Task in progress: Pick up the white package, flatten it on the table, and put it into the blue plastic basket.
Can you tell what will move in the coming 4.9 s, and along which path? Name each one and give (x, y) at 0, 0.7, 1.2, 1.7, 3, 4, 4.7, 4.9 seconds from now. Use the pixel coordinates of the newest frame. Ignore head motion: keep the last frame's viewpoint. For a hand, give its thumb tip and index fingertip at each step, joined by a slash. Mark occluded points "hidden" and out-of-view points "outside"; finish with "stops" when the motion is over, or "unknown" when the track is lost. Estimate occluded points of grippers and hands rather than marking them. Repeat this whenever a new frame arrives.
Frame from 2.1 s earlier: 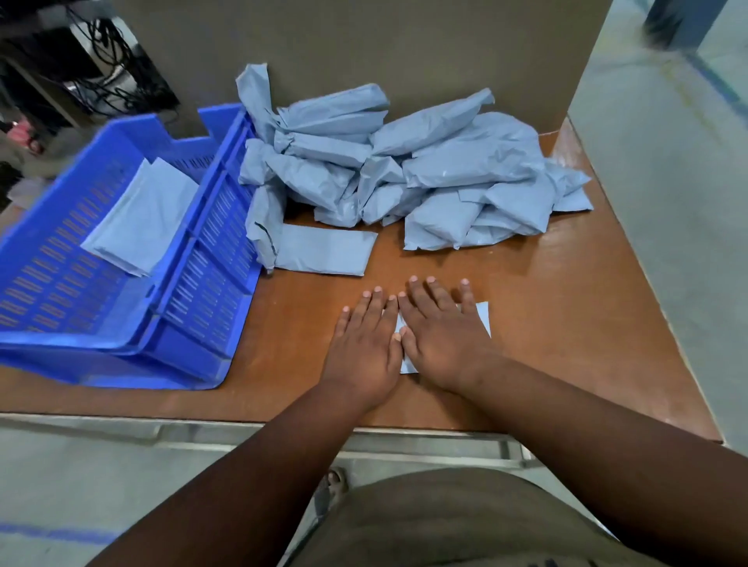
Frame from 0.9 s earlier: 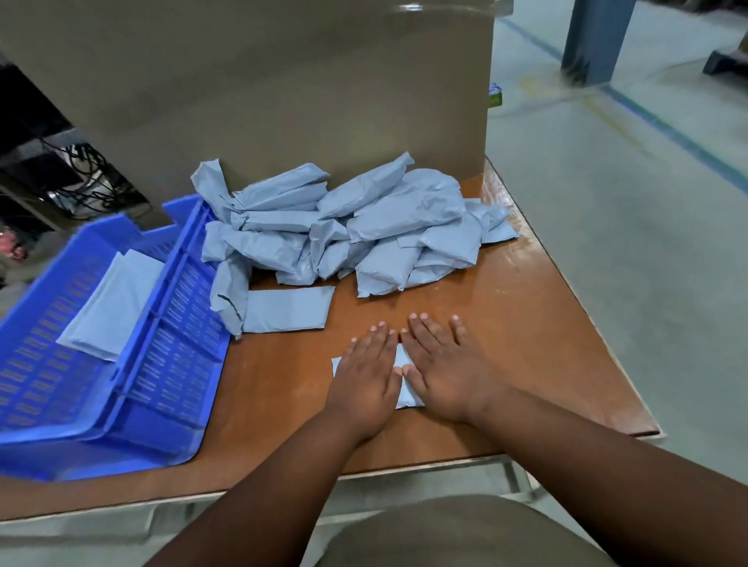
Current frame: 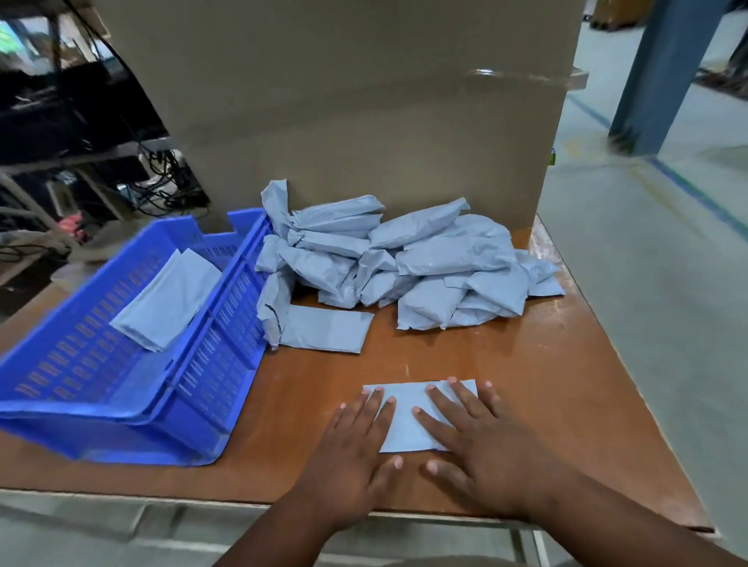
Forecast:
white plastic mailer package: (418, 415) (415, 413) (411, 412) (422, 410) (366, 399) (170, 284) (195, 290) (191, 286)
left hand: (398, 453)/(392, 399) (377, 437)/(372, 390) (378, 429)/(366, 384) (420, 411)/(419, 369) (364, 393)/(353, 383) (137, 288)/(133, 281) (166, 288)/(172, 285) (163, 282)/(169, 277)
right hand: (429, 458)/(417, 404) (397, 451)/(388, 398) (441, 434)/(442, 378) (425, 416)/(419, 372) (381, 395)/(372, 358) (162, 290)/(184, 277) (176, 300)/(198, 285) (175, 291)/(193, 285)

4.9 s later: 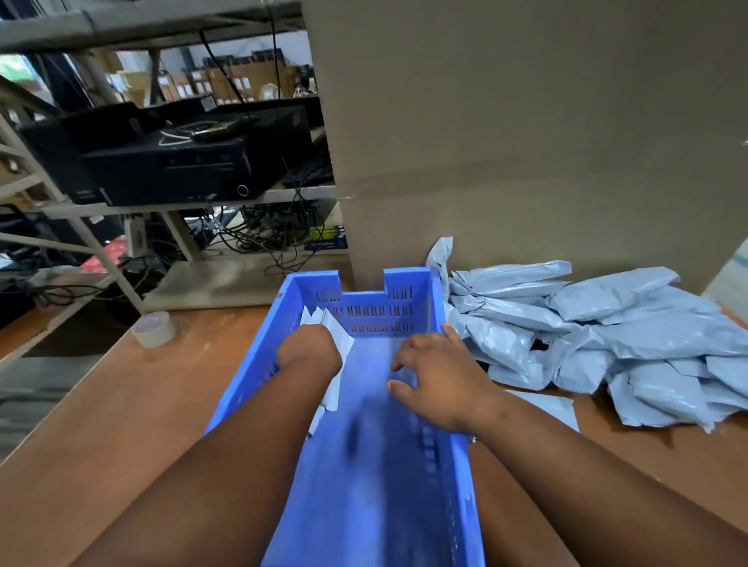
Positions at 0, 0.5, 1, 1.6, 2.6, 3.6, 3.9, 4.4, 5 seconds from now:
white plastic mailer package: (660, 394) (660, 394) (660, 394) (676, 381) outside outside outside outside outside
left hand: (320, 355)/(319, 348) (503, 313)/(486, 307) (729, 427)/(683, 397) (671, 404)/(669, 410) outside outside/(647, 528) outside/(613, 511) outside/(600, 522) outside/(631, 531)
right hand: (387, 381)/(390, 368) (524, 369)/(521, 353) outside/(738, 417) outside outside/(718, 552) (692, 564)/(659, 515) outside/(657, 512) outside/(617, 523) outside/(657, 543)

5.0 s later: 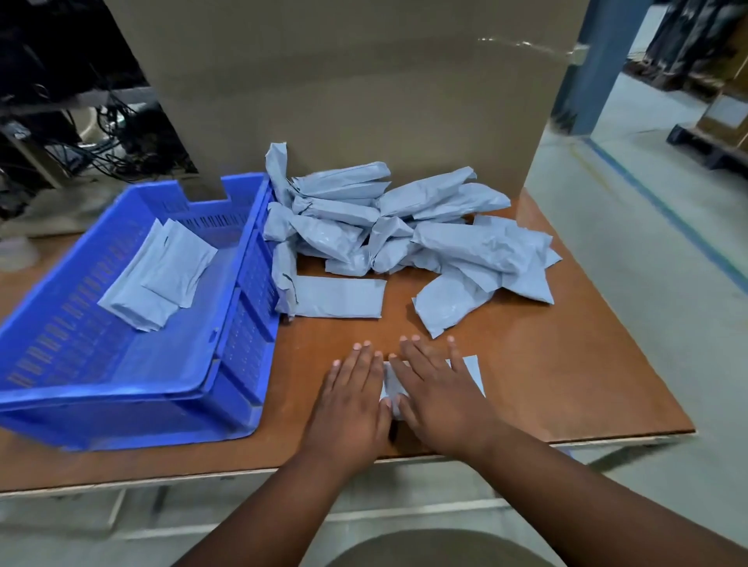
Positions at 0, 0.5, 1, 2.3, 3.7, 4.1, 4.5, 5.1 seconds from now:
white plastic mailer package: (418, 387) (412, 388) (419, 387) (415, 387) (418, 394) (425, 365) (391, 294) (160, 190)
left hand: (385, 397)/(379, 355) (396, 422)/(389, 373) (430, 420)/(424, 369) (408, 381)/(404, 352) (385, 392)/(374, 338) (394, 364)/(384, 351) (366, 311)/(356, 301) (140, 218)/(113, 219)
right hand: (399, 394)/(395, 360) (406, 423)/(402, 375) (443, 416)/(436, 366) (414, 373)/(410, 350) (427, 398)/(428, 352) (447, 357)/(456, 340) (419, 270)/(413, 253) (228, 238)/(224, 205)

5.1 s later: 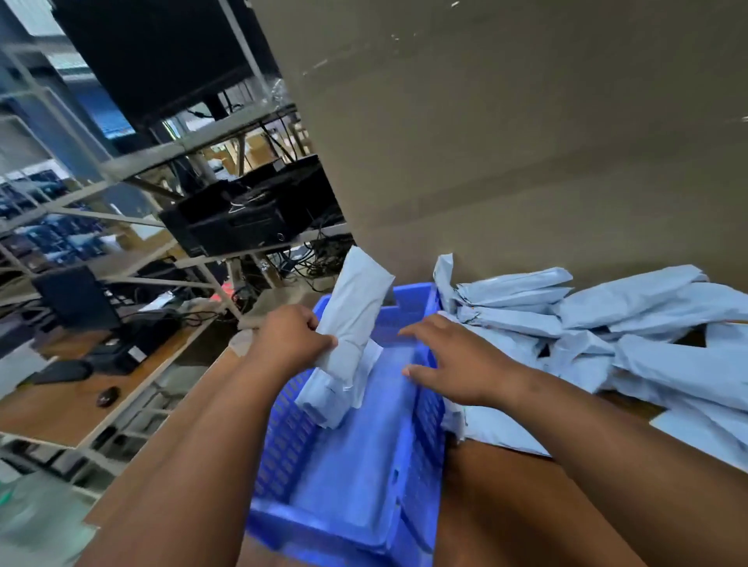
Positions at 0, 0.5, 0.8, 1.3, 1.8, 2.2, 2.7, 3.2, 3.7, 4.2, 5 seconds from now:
white plastic mailer package: (351, 318) (356, 366) stops
white plastic mailer package: (701, 435) (701, 435) (701, 435) (701, 435) (701, 435) (712, 447) (658, 544) (625, 554) (622, 558) outside (617, 563)
left hand: (336, 345)/(317, 346) (338, 366)/(331, 355) (336, 376)/(332, 361) (401, 336)/(381, 336) (633, 389)/(606, 379) (712, 477)/(689, 466) outside/(626, 509) outside/(628, 505) outside/(631, 507) (587, 524)/(567, 472) (578, 536)/(551, 474)
right hand: (406, 369)/(402, 331) (365, 387)/(381, 373) (365, 383)/(377, 369) (418, 367)/(421, 354) (655, 416)/(645, 407) (741, 494)/(709, 479) (718, 527)/(689, 495) (649, 533)/(633, 483) (652, 539)/(635, 492) (595, 529)/(582, 490) (649, 552)/(635, 494)

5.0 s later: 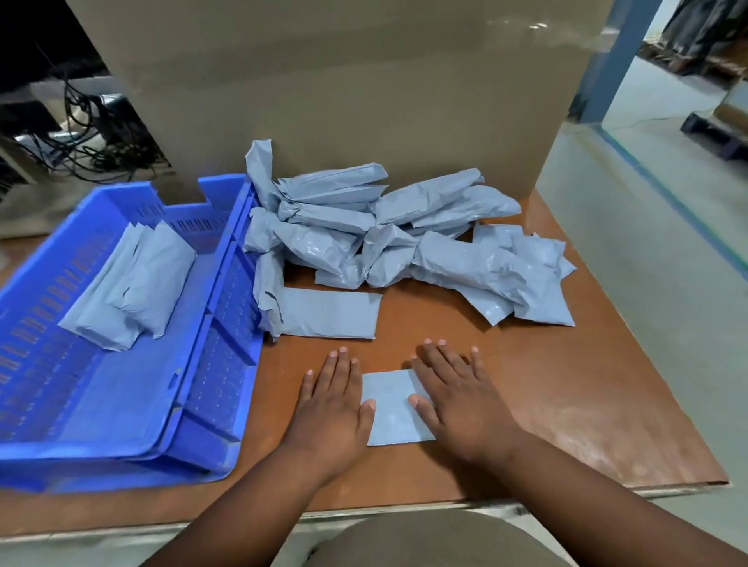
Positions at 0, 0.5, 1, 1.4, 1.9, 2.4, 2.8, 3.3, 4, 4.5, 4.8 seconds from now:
white plastic mailer package: (397, 407) (409, 406) (412, 404) (409, 404) (403, 406) (406, 407) (407, 402) (408, 406) (393, 424) (282, 332) (131, 223)
left hand: (369, 395)/(356, 352) (435, 443)/(429, 390) (396, 435)/(388, 380) (370, 448)/(355, 392) (384, 393)/(381, 356) (351, 398)/(346, 360) (405, 395)/(400, 356) (374, 397)/(354, 359) (387, 409)/(375, 390) (283, 292)/(274, 290) (115, 218)/(98, 216)
right hand: (415, 393)/(414, 355) (457, 442)/(447, 383) (431, 438)/(419, 376) (392, 456)/(378, 395) (405, 368)/(404, 346) (453, 377)/(449, 344) (412, 385)/(408, 351) (444, 389)/(441, 354) (434, 385)/(417, 369) (304, 292)/(285, 265) (153, 246)/(153, 218)

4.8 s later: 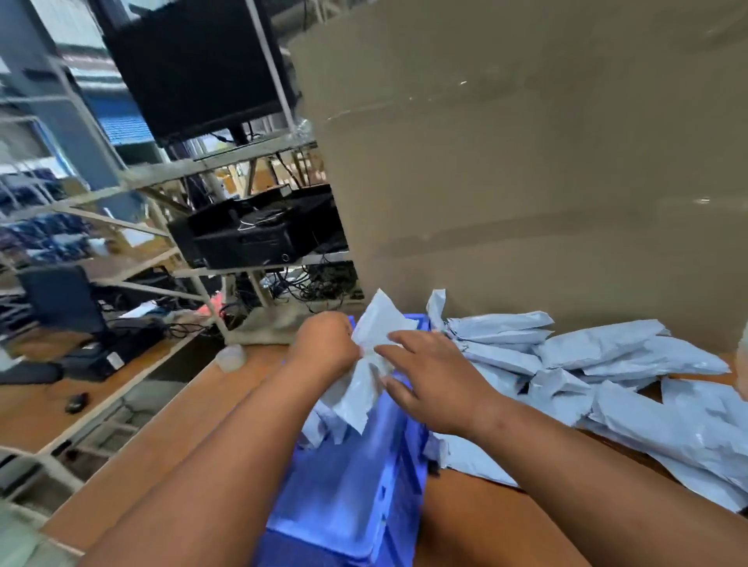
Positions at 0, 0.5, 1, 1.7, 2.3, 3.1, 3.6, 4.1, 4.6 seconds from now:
white plastic mailer package: (372, 357) (346, 389) (346, 393) (352, 387) stops
white plastic mailer package: (666, 430) (666, 430) (666, 430) (666, 430) (668, 437) outside outside outside outside
left hand: (355, 350)/(346, 348) (335, 382)/(339, 373) (352, 394)/(355, 371) (471, 356)/(460, 351) (685, 458)/(679, 419) outside/(611, 535) outside/(580, 535) outside/(554, 515) outside/(553, 517)
right hand: (387, 376)/(382, 353) (363, 417)/(381, 401) (367, 412)/(383, 401) (494, 407)/(495, 404) (710, 463)/(723, 431) outside/(667, 539) outside/(655, 542) (586, 560)/(583, 529) (584, 560)/(575, 517)

